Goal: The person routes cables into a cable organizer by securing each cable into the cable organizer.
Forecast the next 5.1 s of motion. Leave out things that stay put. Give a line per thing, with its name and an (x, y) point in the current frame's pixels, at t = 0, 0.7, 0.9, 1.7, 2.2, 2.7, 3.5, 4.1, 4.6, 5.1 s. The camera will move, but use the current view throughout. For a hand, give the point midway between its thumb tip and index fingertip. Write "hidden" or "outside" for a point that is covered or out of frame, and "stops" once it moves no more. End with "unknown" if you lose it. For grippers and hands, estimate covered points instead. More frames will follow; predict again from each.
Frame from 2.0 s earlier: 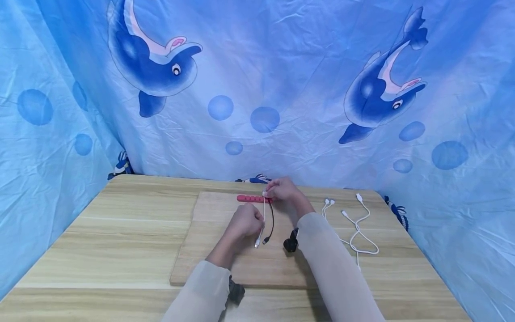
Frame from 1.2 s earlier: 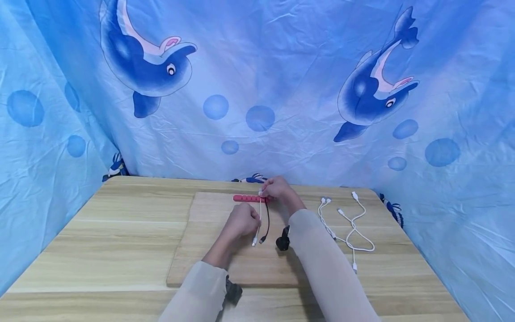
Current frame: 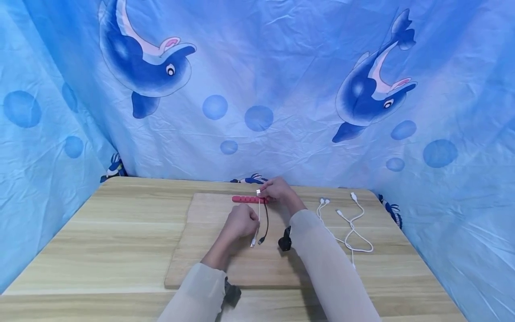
short white USB cable: (320, 215) (320, 215) (320, 215) (320, 215) (320, 215) (320, 215) (310, 227) (312, 225) (314, 211) (317, 197)
right hand: (254, 195) (260, 188) (266, 184) (307, 179) (326, 189) (330, 200) (326, 208) (329, 203) (328, 193) (324, 184)

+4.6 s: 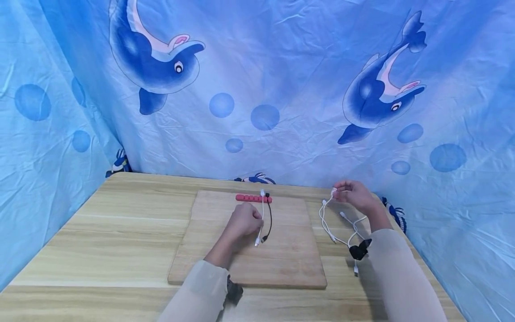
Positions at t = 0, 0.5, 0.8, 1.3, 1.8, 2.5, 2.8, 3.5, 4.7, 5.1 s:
short white USB cable: (323, 215) (329, 204) (328, 198) (322, 191) (297, 196) (268, 191) (261, 189) (259, 195) (261, 206) (261, 209)
left hand: (257, 227) (258, 225) (258, 226) (257, 226) (260, 223) (264, 201) (259, 198) (252, 202) (253, 217) (253, 220)
right hand: (331, 193) (328, 184) (326, 179) (316, 171) (295, 170) (272, 168) (267, 164) (260, 169) (256, 186) (255, 190)

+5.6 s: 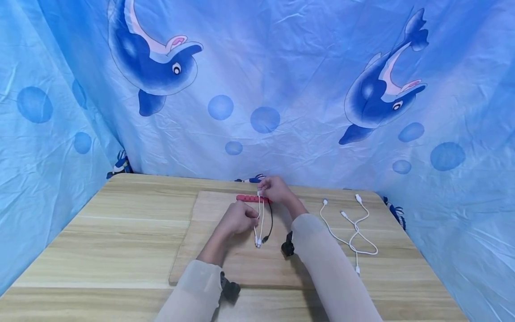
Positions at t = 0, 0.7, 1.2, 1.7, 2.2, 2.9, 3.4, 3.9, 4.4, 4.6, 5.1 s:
right hand: (254, 192) (254, 193) (254, 193) (254, 192) (253, 191) (264, 185) (284, 182) (309, 182) (322, 191) (324, 196) (323, 200)

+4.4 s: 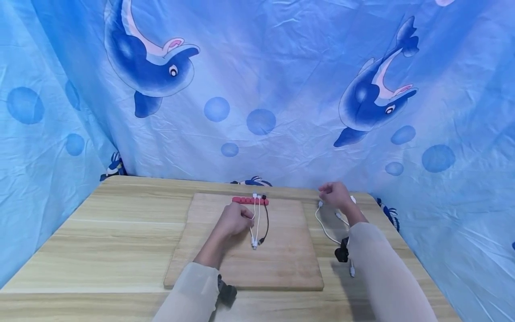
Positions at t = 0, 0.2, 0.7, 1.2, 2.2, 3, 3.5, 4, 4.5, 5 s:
medium white USB cable: (331, 238) (331, 238) (331, 238) (330, 237) (327, 236) (323, 234) (317, 224) (314, 213) (308, 195) (294, 178)
right hand: (317, 194) (320, 198) (319, 202) (317, 205) (314, 191) (310, 186) (309, 179) (309, 167) (306, 152) (294, 139)

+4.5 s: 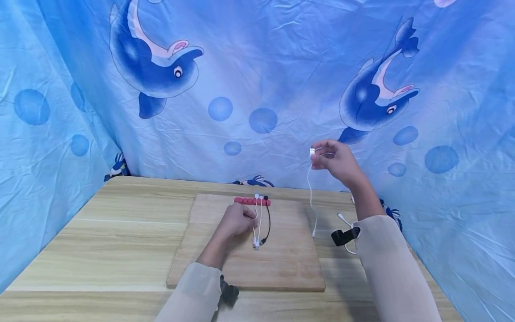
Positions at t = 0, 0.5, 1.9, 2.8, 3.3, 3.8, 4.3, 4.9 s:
medium white USB cable: (311, 193) (297, 178) (252, 180) (250, 196) (246, 211) (241, 217) (237, 226) (236, 228)
left hand: (252, 225) (250, 214) (252, 180) (249, 190) (245, 203) (241, 211) (239, 221) (237, 223)
right hand: (308, 152) (297, 139) (257, 132) (255, 148) (250, 163) (249, 177) (248, 188) (247, 191)

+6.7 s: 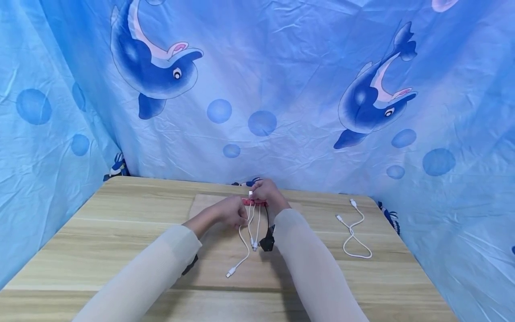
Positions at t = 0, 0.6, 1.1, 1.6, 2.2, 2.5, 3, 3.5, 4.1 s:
right hand: (246, 196) (248, 192) (266, 184) (293, 179) (333, 179) (349, 189) (358, 205) (356, 205) (351, 205)

